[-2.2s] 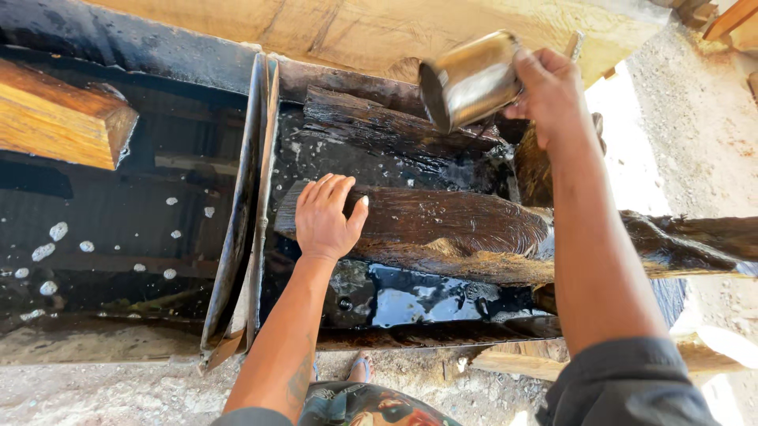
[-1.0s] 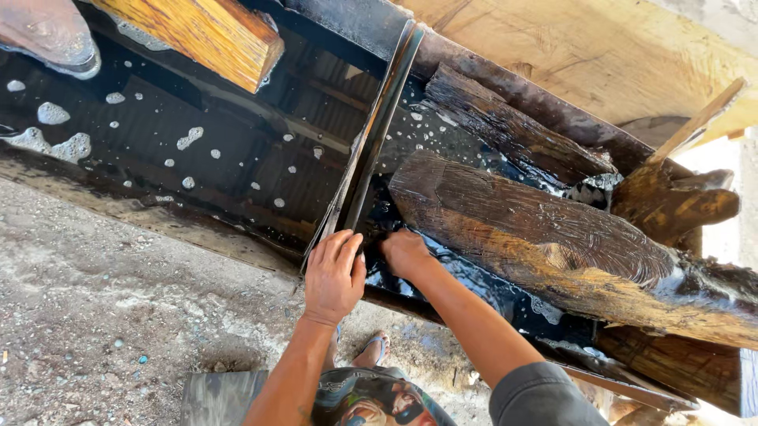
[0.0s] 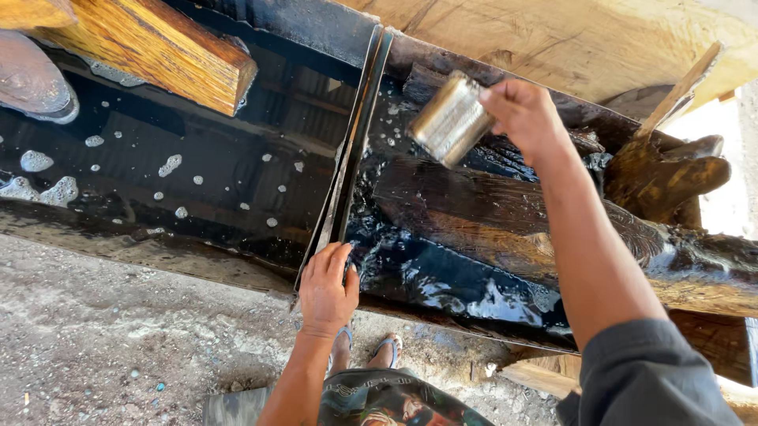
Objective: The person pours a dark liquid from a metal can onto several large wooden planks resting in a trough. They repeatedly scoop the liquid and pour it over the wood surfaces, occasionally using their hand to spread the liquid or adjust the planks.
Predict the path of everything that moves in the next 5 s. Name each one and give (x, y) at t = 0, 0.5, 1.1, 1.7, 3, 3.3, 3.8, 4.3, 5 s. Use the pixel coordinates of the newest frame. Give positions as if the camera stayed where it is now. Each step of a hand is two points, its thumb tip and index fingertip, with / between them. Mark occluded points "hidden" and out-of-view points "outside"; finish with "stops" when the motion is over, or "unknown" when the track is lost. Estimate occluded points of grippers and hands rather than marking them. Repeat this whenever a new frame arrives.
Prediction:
ribbed metal can: (452, 118) (463, 74) (588, 48) (419, 251) (519, 260) (689, 192) (741, 142) (739, 122) outside
left hand: (351, 268)/(347, 245) (350, 269)/(346, 245) (350, 267)/(343, 239) (342, 259)/(335, 231) (338, 263)/(332, 239) (335, 262)/(329, 240) (331, 266)/(326, 243) (326, 268)/(319, 242) (323, 267)/(317, 242)
right hand: (483, 96)/(484, 111) (503, 49)/(499, 58) (653, 36)/(633, 50) (426, 259)/(429, 257) (545, 258)/(541, 256) outside/(741, 203) outside outside outside

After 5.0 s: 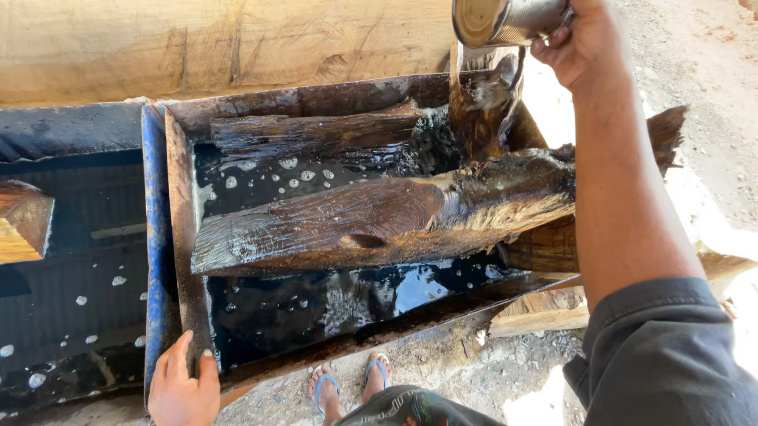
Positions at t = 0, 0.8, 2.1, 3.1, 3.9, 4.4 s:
ribbed metal can: (509, 19) (292, 301) (402, 203) (488, 20) (498, 9) (411, 107)
left hand: (206, 354)/(187, 333) (219, 343)/(200, 324) (216, 341)/(198, 323) (202, 352)/(186, 332) (201, 357)/(185, 337) (207, 347)/(186, 326)
right hand: outside/(557, 3) (300, 306)/(309, 303) (444, 179)/(439, 190) outside outside (470, 81)/(466, 84)

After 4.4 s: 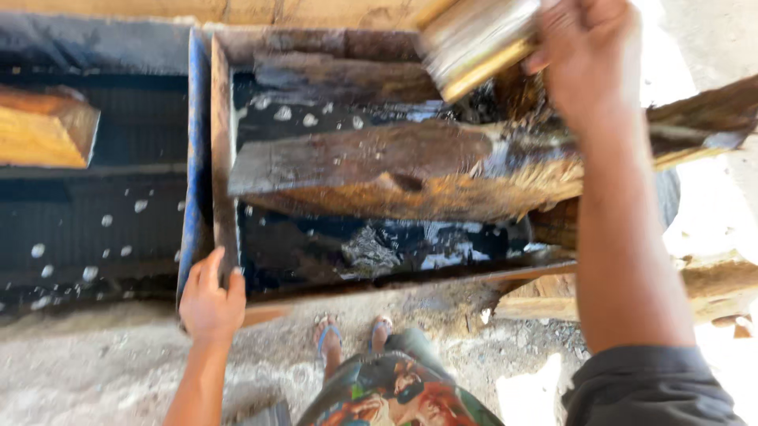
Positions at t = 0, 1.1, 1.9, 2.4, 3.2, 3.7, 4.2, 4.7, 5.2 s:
ribbed metal can: (476, 41) (377, 226) (638, 281) (678, 199) (659, 168) (659, 120) (645, 118) (675, 150) (694, 176)
right hand: (548, 15)/(541, 20) (342, 238)/(338, 236) (644, 289)/(648, 272) (679, 188)/(667, 174) (656, 152)/(646, 136) (641, 112)/(649, 100) (629, 116)/(623, 105) (650, 155)/(661, 137) (673, 191)/(657, 169)

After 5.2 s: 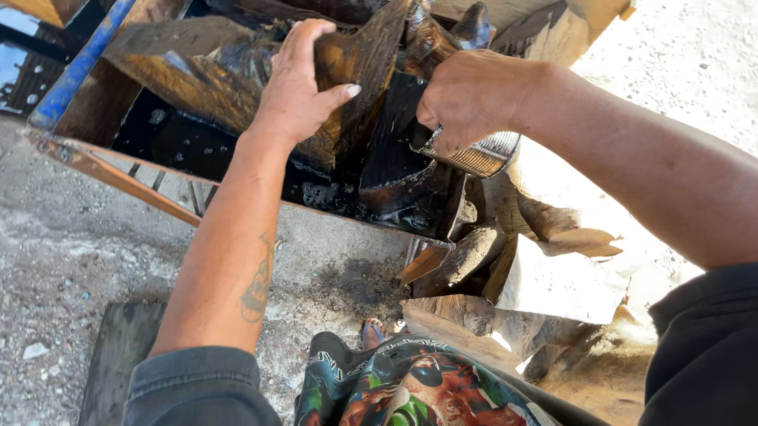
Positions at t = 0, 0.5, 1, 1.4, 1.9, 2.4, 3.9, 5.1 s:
ribbed metal can: (476, 148) (500, 140) (477, 92) (481, 76) (468, 25) (507, 147) (222, 161) (253, 148)
left hand: (353, 95)/(329, 28) (347, 99)/(321, 31) (339, 111)/(312, 42) (341, 114)/(317, 45) (341, 114)/(318, 46) (343, 108)/(319, 42) (214, 173)/(214, 177) (233, 154)/(235, 142)
right hand: (443, 153)/(444, 131) (462, 140)/(469, 118) (448, 70)/(459, 60) (452, 46)/(461, 28) outside/(503, 8) (541, 145)/(543, 168) (387, 200)/(417, 181) (357, 199)/(398, 179)

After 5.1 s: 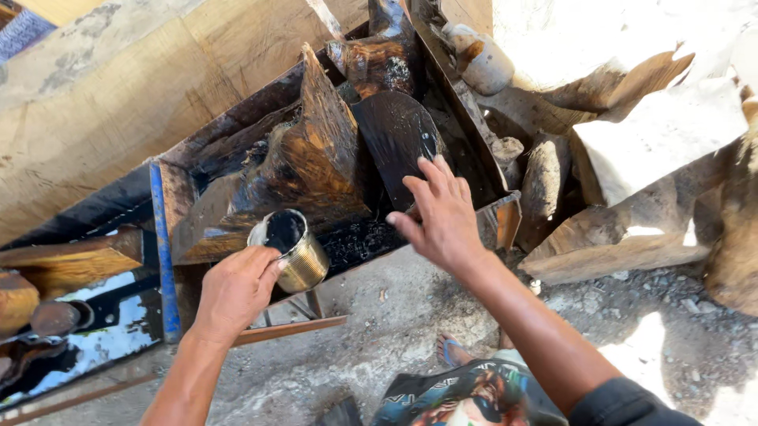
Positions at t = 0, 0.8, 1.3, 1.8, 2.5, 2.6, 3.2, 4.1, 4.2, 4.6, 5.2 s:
ribbed metal can: (290, 250) (386, 128) (370, 61) (364, 62) (369, 70) (371, 69) (388, 30) (366, 35) (361, 35) (358, 21) (362, 13)
left hand: (281, 266)/(276, 257) (349, 141)/(339, 129) (324, 114)/(310, 94) (319, 117)/(309, 98) (319, 113)/(310, 95) (323, 114)/(312, 94) (318, 262)/(303, 246) (335, 282)/(317, 263) (336, 281)/(318, 263) (339, 278)/(321, 261) (344, 274)/(325, 257)
right hand: (391, 223)/(408, 181) (383, 188)/(424, 77) (398, 120)/(390, 5) (392, 113)/(354, 0) (387, 108)/(406, 50) (389, 107)/(409, 48) (407, 74)/outside (379, 79)/outside (380, 81)/outside (392, 79)/outside (405, 70)/outside

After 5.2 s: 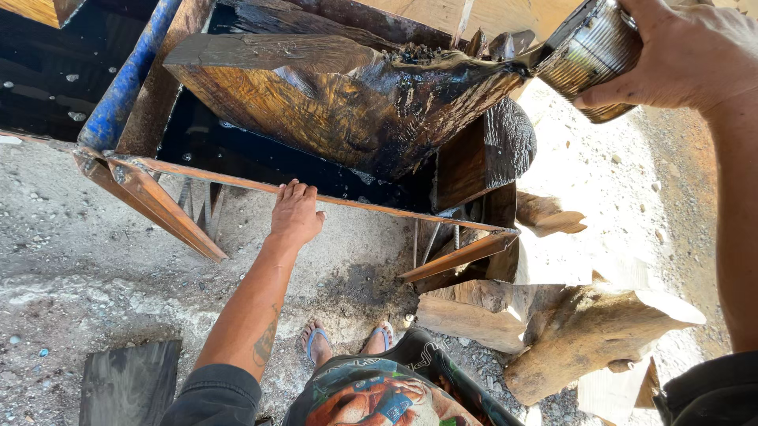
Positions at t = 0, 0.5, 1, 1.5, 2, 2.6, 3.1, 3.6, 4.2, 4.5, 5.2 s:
ribbed metal can: (592, 59) (597, 41) (616, 17) (317, 154) (283, 179) (244, 163) (324, 125) (484, 113) (496, 111) (488, 110) (469, 99)
left hand: (323, 214)/(314, 188) (328, 214)/(319, 188) (331, 217)/(320, 188) (321, 224)/(318, 193) (289, 232)/(289, 209) (186, 182)/(183, 173) (213, 163)/(201, 173) (212, 161)/(197, 167) stops
right hand: (583, 112)/(618, 5) (597, 94)/outside (584, 78)/outside (328, 186)/(332, 120) (296, 207)/(299, 166) (253, 193)/(259, 147) (312, 171)/(357, 105) (456, 143)/(520, 106) (469, 144)/(540, 101) (462, 144)/(533, 91) (449, 135)/(518, 76)

